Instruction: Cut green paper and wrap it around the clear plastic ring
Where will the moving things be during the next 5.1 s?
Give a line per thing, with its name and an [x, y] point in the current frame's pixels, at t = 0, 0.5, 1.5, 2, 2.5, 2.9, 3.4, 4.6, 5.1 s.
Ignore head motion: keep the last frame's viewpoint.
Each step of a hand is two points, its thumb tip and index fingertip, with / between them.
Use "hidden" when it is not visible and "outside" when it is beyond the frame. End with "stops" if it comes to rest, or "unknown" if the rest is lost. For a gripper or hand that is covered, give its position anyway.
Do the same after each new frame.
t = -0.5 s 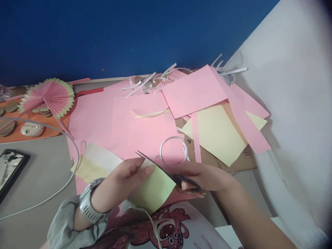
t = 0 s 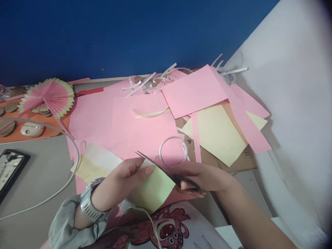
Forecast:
black-handled scissors: [172, 176] [171, 176] [178, 173] [164, 168] [151, 163] [200, 116] stops
green and white paper: [152, 187] [152, 187] [135, 162] [129, 175] stops
thin white tape ring: [173, 152] [173, 152] [173, 152] [160, 142] [148, 132] [150, 133] [164, 141] [176, 146] [177, 143]
left hand: [153, 166]/[139, 178] [152, 165]/[137, 176] [151, 155]/[156, 132] unknown
right hand: [175, 184]/[166, 186] [173, 184]/[165, 185] [229, 201]/[168, 195] unknown

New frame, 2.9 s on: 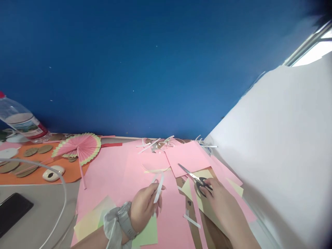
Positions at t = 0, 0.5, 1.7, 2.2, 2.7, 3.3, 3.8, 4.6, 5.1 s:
green and white paper: [146, 232] [146, 232] [146, 232] [146, 232] [134, 223] [170, 234] [168, 226] [165, 223] [167, 219]
thin white tape ring: [158, 190] [171, 200] [180, 207] [180, 204] [190, 202] [196, 199] [200, 202] [190, 211] [184, 217]
yellow and white paper: [92, 222] [92, 222] [92, 222] [92, 222] [96, 230] [103, 226] stops
left hand: [157, 191]/[164, 188] [168, 211]/[174, 208] [161, 222]/[159, 236] [158, 226]/[156, 243] outside/[142, 236] outside/[182, 248] outside/[184, 239] outside/[153, 238] outside/[154, 236]
right hand: [204, 183]/[203, 185] [188, 199]/[181, 186] [183, 223]/[186, 231] [167, 221]/[162, 226] [176, 212]/[176, 219] [183, 204]/[182, 211] [188, 203]/[189, 213] [166, 224]/[165, 233] [156, 230]/[158, 239]

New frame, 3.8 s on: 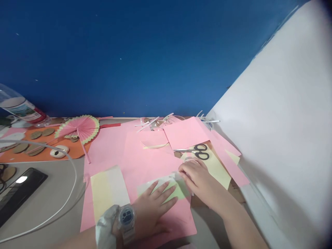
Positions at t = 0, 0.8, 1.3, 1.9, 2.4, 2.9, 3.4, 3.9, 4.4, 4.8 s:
thin white tape ring: [195, 169] [185, 177] [178, 182] stops
left hand: [173, 233]/[179, 198] [146, 234]/[153, 198] [146, 233]/[153, 196] [146, 229]/[154, 197] [145, 231]/[153, 199] [143, 231]/[150, 198] [143, 232]/[150, 196] unknown
right hand: [183, 171]/[183, 178] [163, 188]/[163, 194] [155, 192]/[156, 198] [152, 189]/[155, 195] stops

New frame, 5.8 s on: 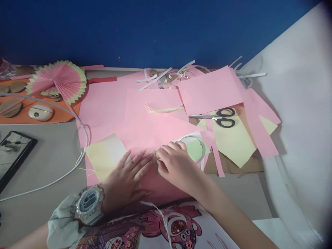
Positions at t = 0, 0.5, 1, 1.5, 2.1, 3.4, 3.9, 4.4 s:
left hand: [151, 193]/[154, 162] [154, 194]/[154, 161] [166, 196]/[156, 159] [167, 197]/[156, 158] [167, 197]/[155, 159] [163, 196]/[160, 161] stops
right hand: [162, 160]/[162, 162] [161, 159]/[161, 162] [160, 160]/[157, 159] [165, 161]/[164, 163] [177, 155]/[173, 147] [168, 153]/[169, 156] stops

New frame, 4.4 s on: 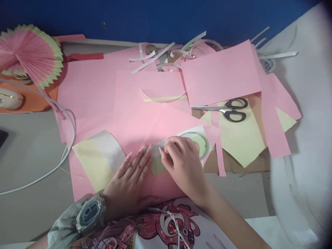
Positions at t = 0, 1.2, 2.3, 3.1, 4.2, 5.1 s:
green and white paper: [171, 151] [171, 151] [171, 151] [171, 151] [151, 157] [152, 156]
thin white tape ring: [195, 147] [193, 147] [193, 150] [201, 144] [187, 152] [186, 153]
left hand: [158, 196]/[153, 157] [157, 194]/[153, 158] [162, 192]/[159, 153] [163, 193]/[159, 153] [144, 198]/[144, 162] [145, 196]/[144, 162]
right hand: [165, 150]/[166, 154] [165, 149]/[165, 153] [191, 143]/[188, 143] [188, 156]/[182, 143] [155, 153]/[160, 156] [154, 151]/[157, 154]

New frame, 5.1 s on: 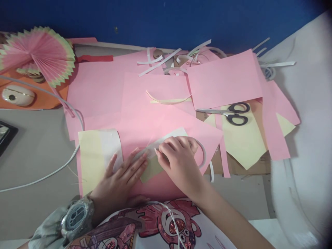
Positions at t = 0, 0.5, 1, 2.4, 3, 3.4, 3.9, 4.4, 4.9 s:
thin white tape ring: [191, 153] [191, 152] [191, 152] [194, 153] [195, 154] [195, 154] [194, 154] [195, 154] [199, 153]
left hand: [150, 195]/[149, 161] [153, 192]/[152, 157] [140, 197]/[140, 165] [154, 198]/[155, 158] [153, 194]/[154, 157] [153, 195]/[153, 158] [159, 195]/[158, 154] unknown
right hand: [160, 150]/[162, 154] [161, 150]/[162, 154] [160, 150]/[163, 155] [161, 150]/[162, 153] [162, 149]/[166, 152] [163, 149]/[166, 153] [163, 149]/[164, 152] [163, 149]/[165, 154] [167, 148]/[169, 149]

